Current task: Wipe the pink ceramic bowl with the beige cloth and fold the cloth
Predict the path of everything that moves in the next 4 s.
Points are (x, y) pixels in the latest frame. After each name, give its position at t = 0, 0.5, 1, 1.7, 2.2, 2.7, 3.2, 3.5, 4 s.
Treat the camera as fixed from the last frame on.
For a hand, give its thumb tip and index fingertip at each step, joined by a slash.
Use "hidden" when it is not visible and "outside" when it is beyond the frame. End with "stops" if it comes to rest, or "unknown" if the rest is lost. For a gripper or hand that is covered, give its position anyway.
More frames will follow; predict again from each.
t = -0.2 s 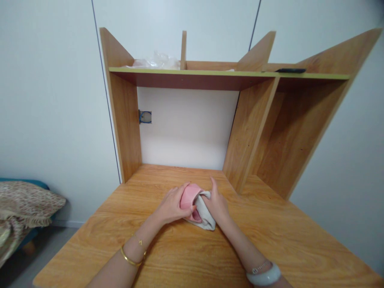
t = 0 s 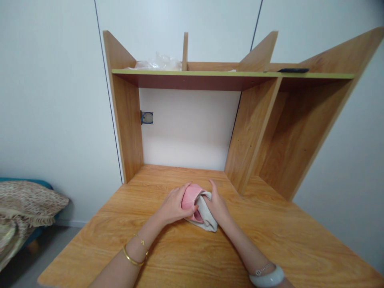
pink ceramic bowl: (192, 199) (192, 193) (192, 193) (192, 198) (199, 186) (195, 189) (193, 198) (192, 198) (195, 189)
beige cloth: (206, 214) (203, 212) (203, 213) (206, 212) (206, 207) (203, 210) (206, 212) (206, 214) (204, 210)
left hand: (196, 209)/(191, 184) (198, 210)/(187, 180) (196, 209)/(188, 181) (196, 207)/(186, 178) (201, 213)/(188, 179) (197, 208)/(191, 187) (192, 209)/(189, 184) (192, 204)/(188, 183) (198, 208)/(187, 180)
right hand: (203, 194)/(208, 180) (207, 194)/(211, 181) (204, 193)/(210, 179) (204, 195)/(208, 179) (212, 190)/(216, 177) (205, 192)/(211, 179) (206, 194)/(213, 176) (205, 196)/(207, 179) (208, 192)/(210, 179)

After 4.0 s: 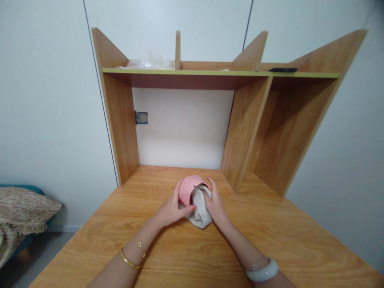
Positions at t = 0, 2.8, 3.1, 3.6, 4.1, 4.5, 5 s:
pink ceramic bowl: (191, 189) hidden (188, 183) (204, 181) (223, 187) stops
right hand: (204, 191)/(206, 178) (202, 187)/(204, 176) (198, 187)/(199, 175) (218, 183)/(211, 176) (235, 187)/(231, 187) (235, 189)/(233, 187) (235, 184)/(240, 181)

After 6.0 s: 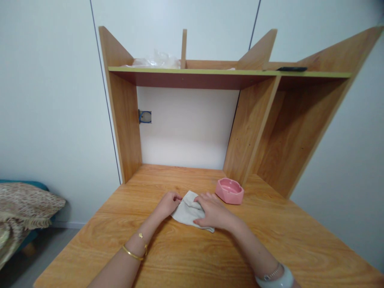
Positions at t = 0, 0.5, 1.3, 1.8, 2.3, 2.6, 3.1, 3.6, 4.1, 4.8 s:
beige cloth: (190, 211) (195, 202) (187, 200) (181, 201) (185, 204) (186, 206) (185, 206) (185, 206) (185, 205) (185, 202)
left hand: (181, 202)/(184, 204) (179, 193)/(180, 202) (160, 190)/(161, 193) (161, 189)/(160, 184) (176, 202)/(182, 198) (176, 203)/(183, 201) (173, 194)/(173, 193) (169, 193)/(170, 192) (168, 192)/(168, 192) (176, 197)/(176, 197)
right hand: (195, 222)/(194, 205) (199, 200)/(198, 196) (205, 195)/(202, 191) (211, 184)/(214, 183) (210, 199)/(204, 195) (214, 196)/(207, 191) (210, 200)/(204, 198) (210, 198)/(207, 196) (210, 195)/(208, 195) (214, 195)/(208, 197)

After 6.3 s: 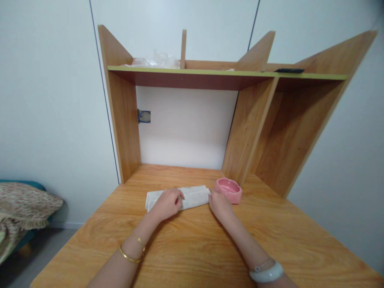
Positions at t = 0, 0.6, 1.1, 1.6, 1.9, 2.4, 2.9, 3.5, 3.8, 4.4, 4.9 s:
beige cloth: (185, 198) (183, 196) (191, 194) (192, 200) (184, 199) (181, 198) (179, 200) (185, 198) (191, 204) stops
left hand: (178, 201)/(183, 201) (183, 207)/(186, 206) (188, 214)/(194, 206) (196, 225)/(204, 215) (199, 227)/(198, 227) (199, 227)/(196, 228) (198, 229)/(198, 226) (193, 215)/(196, 215) (176, 191)/(175, 193) (173, 191)/(168, 200) (178, 196)/(176, 200)
right hand: (212, 195)/(209, 196) (209, 198)/(210, 203) (213, 185)/(214, 185) (205, 189)/(207, 189) (191, 196)/(192, 196) (193, 196)/(194, 194) (184, 200)/(187, 200) (194, 190)/(191, 196) (202, 188)/(199, 194) (200, 195)/(199, 195) (199, 194)/(199, 194)

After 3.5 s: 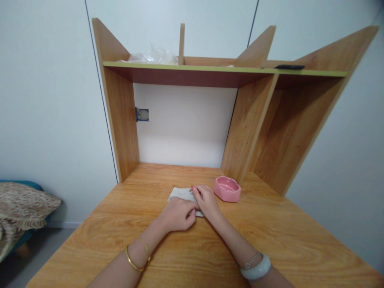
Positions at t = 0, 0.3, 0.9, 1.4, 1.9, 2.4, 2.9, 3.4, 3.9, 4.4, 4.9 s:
beige cloth: (184, 197) (190, 203) (188, 203) (188, 203) (185, 201) (179, 198) (179, 198) (193, 206) (227, 215) (231, 218) (237, 215)
left hand: (192, 214)/(195, 214) (175, 190)/(174, 192) (172, 190)/(167, 199) (177, 195)/(175, 199) (170, 188)/(170, 191) (165, 186)/(163, 189) (162, 189)/(160, 192) (177, 197)/(175, 202) (178, 196)/(175, 202) (177, 195)/(176, 198) (176, 203)/(178, 190)
right hand: (193, 189)/(190, 194) (201, 187)/(198, 192) (199, 194)/(198, 193) (198, 193)/(198, 193) (197, 191)/(197, 192) (188, 199)/(189, 199) (190, 201)/(191, 200) (206, 203)/(206, 197) (242, 210)/(237, 203) (215, 198)/(215, 195) (185, 206)/(188, 194)

